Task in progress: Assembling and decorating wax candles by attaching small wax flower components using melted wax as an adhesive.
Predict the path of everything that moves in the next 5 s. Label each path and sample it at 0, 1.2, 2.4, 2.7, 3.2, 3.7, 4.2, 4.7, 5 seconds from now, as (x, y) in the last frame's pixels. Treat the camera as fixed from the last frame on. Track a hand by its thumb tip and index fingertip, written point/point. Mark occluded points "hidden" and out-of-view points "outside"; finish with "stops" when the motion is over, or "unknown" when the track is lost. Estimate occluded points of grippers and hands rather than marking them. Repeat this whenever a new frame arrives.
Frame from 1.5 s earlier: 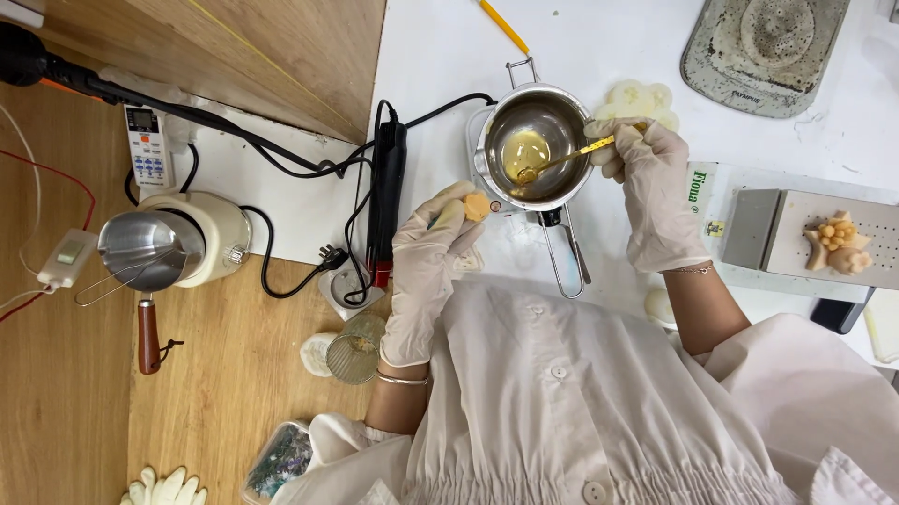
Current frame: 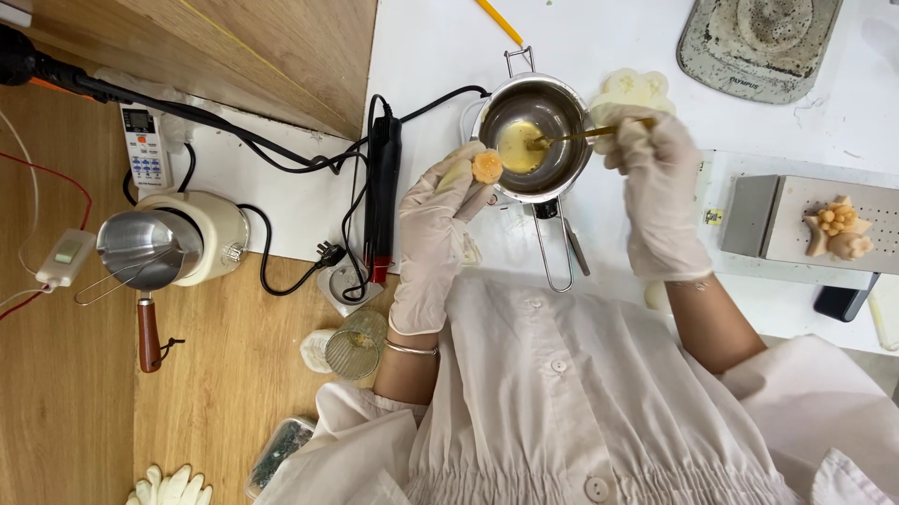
gold long-handled spoon: (584, 135) (582, 147) (538, 140) stops
orange wax rose: (486, 167) (492, 162) (583, 204) (693, 242) (867, 297) outside (852, 232) (839, 224) (828, 222)
left hand: (463, 169)/(473, 148) (469, 162)/(479, 141) (546, 201)/(555, 180) (636, 231)/(643, 211) (786, 277)/(786, 261) (777, 293)/(775, 275) (722, 295)/(721, 275) (785, 260)/(788, 220) (781, 250)/(783, 219)
right hand: (639, 117)/(616, 123) (656, 130)/(638, 124) (620, 220)/(636, 170) (677, 264)/(674, 205) (818, 307)/(814, 258) (891, 261)/(895, 228) (807, 245)/(806, 201) (802, 226)/(793, 196) (791, 226)/(787, 195)

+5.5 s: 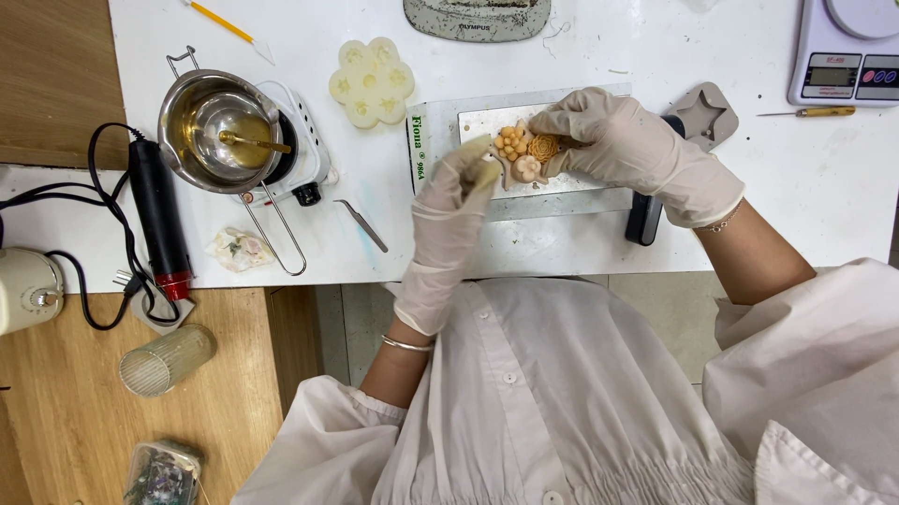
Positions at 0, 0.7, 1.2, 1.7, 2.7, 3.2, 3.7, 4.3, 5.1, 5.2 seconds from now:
gold long-handled spoon: (256, 142) (256, 142) (256, 142) (256, 142) (256, 142) (256, 142) (256, 142) (256, 142) (264, 158) (284, 139)
orange wax berry-cluster flower: (511, 142) (511, 142) (511, 142) (511, 142) (505, 144) (508, 152) (437, 156) (224, 232) (213, 242) (260, 252)
left hand: (500, 175)/(491, 143) (506, 154)/(521, 119) (507, 157)/(522, 120) (487, 148)/(498, 101) (515, 185)/(520, 111) (506, 171)/(528, 136) (436, 175)/(439, 125) (175, 253)/(231, 205) (186, 259)/(211, 226) (241, 262)/(256, 237)
right hand: (553, 169)/(531, 122) (552, 172)/(531, 125) (553, 169)/(532, 132) (558, 172)/(540, 114) (568, 172)/(535, 133) (616, 180)/(619, 145) (591, 229)/(592, 220) (337, 257)/(351, 184) (266, 140)/(264, 149) (286, 125)/(285, 131)

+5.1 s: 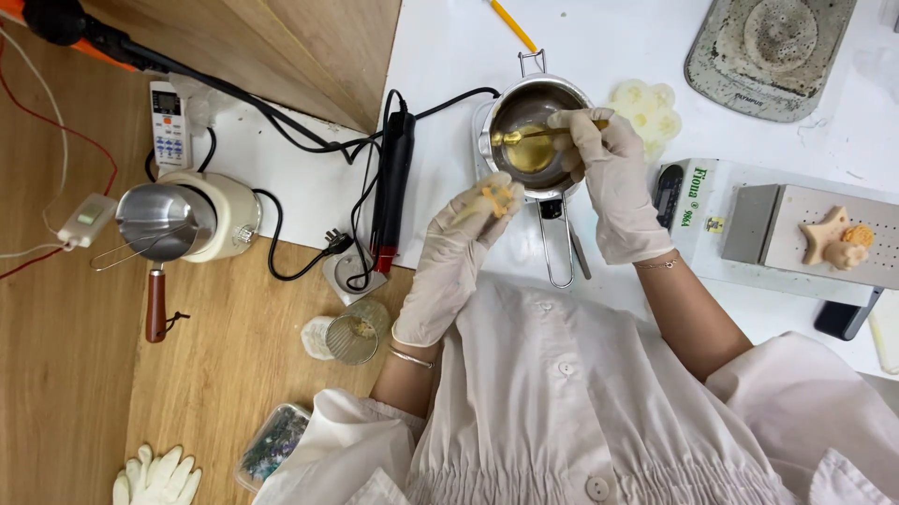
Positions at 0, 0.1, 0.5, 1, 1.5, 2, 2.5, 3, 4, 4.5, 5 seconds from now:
gold long-handled spoon: (548, 132) (579, 121) (583, 122) (589, 118) (586, 144) (601, 132) (612, 117) (634, 102) (651, 75) (597, 122) (603, 139)
orange wax berry-cluster flower: (496, 198) (505, 219) (582, 249) (562, 244) (560, 241) (561, 241) (529, 235) (496, 170) (529, 126) (516, 233) (568, 247)
steel melting pot with wire handle: (541, 136) (541, 136) (530, 127) (535, 124) (550, 120) (528, 119) (533, 120) (533, 120) (533, 120) (533, 120) (546, 131)
left hand: (479, 206)/(496, 181) (495, 224)/(505, 204) (571, 245)/(581, 234) (573, 246)/(572, 242) (569, 242)/(564, 236) (559, 240)/(564, 229) (513, 230)/(525, 220) (478, 171)/(494, 158) (506, 132)/(520, 118) (499, 231)/(513, 217) (553, 242)/(566, 238)
right hand: (581, 118)/(565, 125) (611, 111)/(593, 115) (615, 108)/(598, 114) (624, 105)/(612, 107) (630, 122)/(605, 133) (651, 109)/(630, 117) (671, 90)/(647, 101) (698, 72)/(665, 86) (724, 56)/(688, 72) (628, 104)/(611, 115) (642, 123)/(624, 131)

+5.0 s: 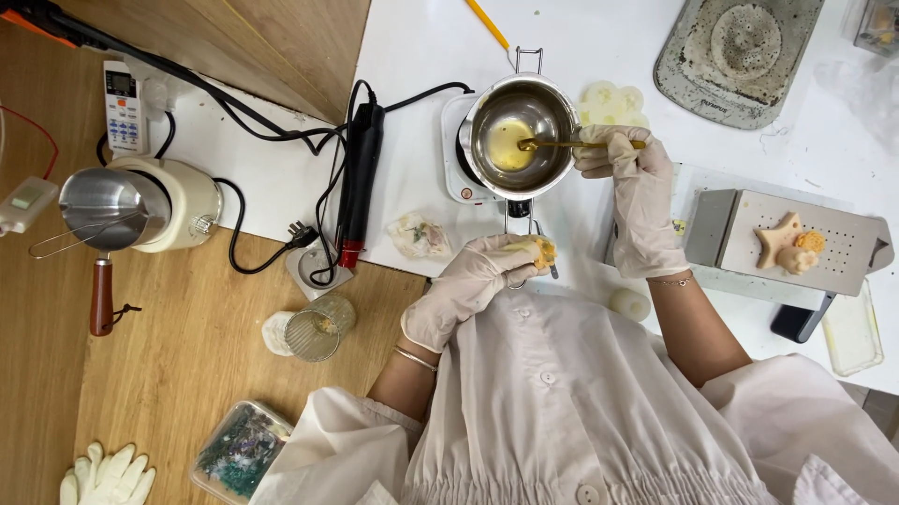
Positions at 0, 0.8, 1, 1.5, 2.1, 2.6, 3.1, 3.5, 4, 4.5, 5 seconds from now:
gold long-handled spoon: (579, 144) (568, 147) (571, 136) (603, 118) (559, 125) (590, 116) (624, 129) (659, 114) (570, 122) (567, 122) (582, 93)
orange wax berry-cluster flower: (542, 252) (537, 251) (531, 252) (495, 240) (471, 251) (447, 181) (505, 141) (513, 141) (460, 139) (454, 131) (484, 129)
left hand: (528, 247)/(541, 243) (522, 252)/(535, 240) (513, 251)/(528, 238) (479, 236)/(492, 223) (453, 250)/(471, 231) (426, 189)/(440, 167) (478, 145)/(497, 119) (485, 143)/(504, 121) (440, 144)/(456, 119) (435, 129)/(453, 103) (458, 125)/(484, 104)
right hand: (617, 131)/(600, 138) (612, 128)/(590, 133) (618, 117)/(594, 123) (668, 91)/(638, 105) (607, 103)/(593, 109) (661, 81)/(628, 94) (723, 120)/(693, 135) (759, 107)/(717, 116) (600, 101)/(584, 111) (618, 95)/(599, 102) (663, 59)/(642, 89)

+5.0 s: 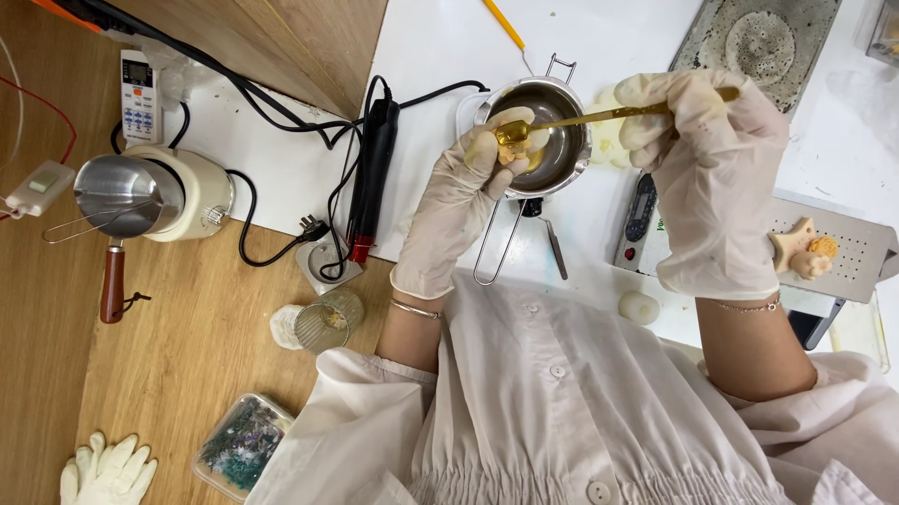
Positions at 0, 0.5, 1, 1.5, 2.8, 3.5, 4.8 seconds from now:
gold long-handled spoon: (612, 114) (628, 116) (626, 121) (605, 111) (613, 111) (638, 98) (621, 122)
orange wax berry-cluster flower: (510, 144) (514, 146) (515, 145) (499, 144) (497, 135) (492, 139) (506, 144)
left hand: (485, 139)/(510, 120) (487, 142)/(510, 129) (488, 143)/(508, 135) (474, 145)/(494, 134) (478, 133)/(501, 114) (473, 139)/(492, 122) (485, 150)/(498, 128)
right hand: (695, 85)/(672, 112) (709, 93)/(673, 113) (698, 108)/(669, 129) (646, 87)/(630, 99) (687, 83)/(657, 111) (686, 78)/(662, 95) (701, 98)/(665, 120)

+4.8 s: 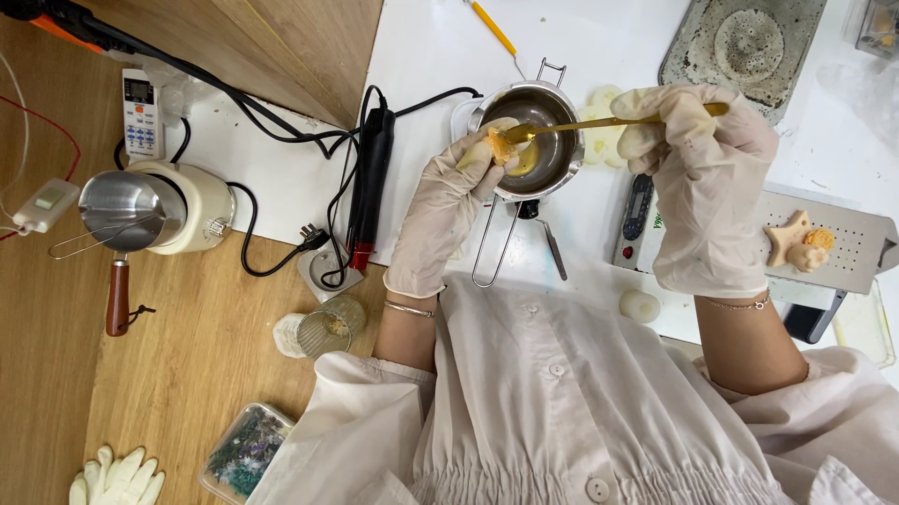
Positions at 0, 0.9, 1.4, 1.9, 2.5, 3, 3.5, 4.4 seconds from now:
gold long-handled spoon: (612, 122) (622, 105) (579, 139) (563, 159) stops
orange wax berry-cluster flower: (501, 146) (509, 143) (510, 146) (542, 168) (667, 207) (739, 234) (764, 241) (789, 207)
left hand: (480, 153)/(493, 130) (488, 147)/(505, 127) (490, 152)/(508, 129) (517, 172)/(534, 153) (641, 214)/(656, 187) (718, 239)/(729, 215) (752, 248)/(757, 221) (777, 209)/(784, 183)
right hand: (691, 97)/(656, 120) (701, 82)/(672, 105) (624, 120)/(604, 131) (621, 166)/(613, 153) outside/(844, 203) outside (764, 302)/(878, 225) (787, 284)/(886, 216)

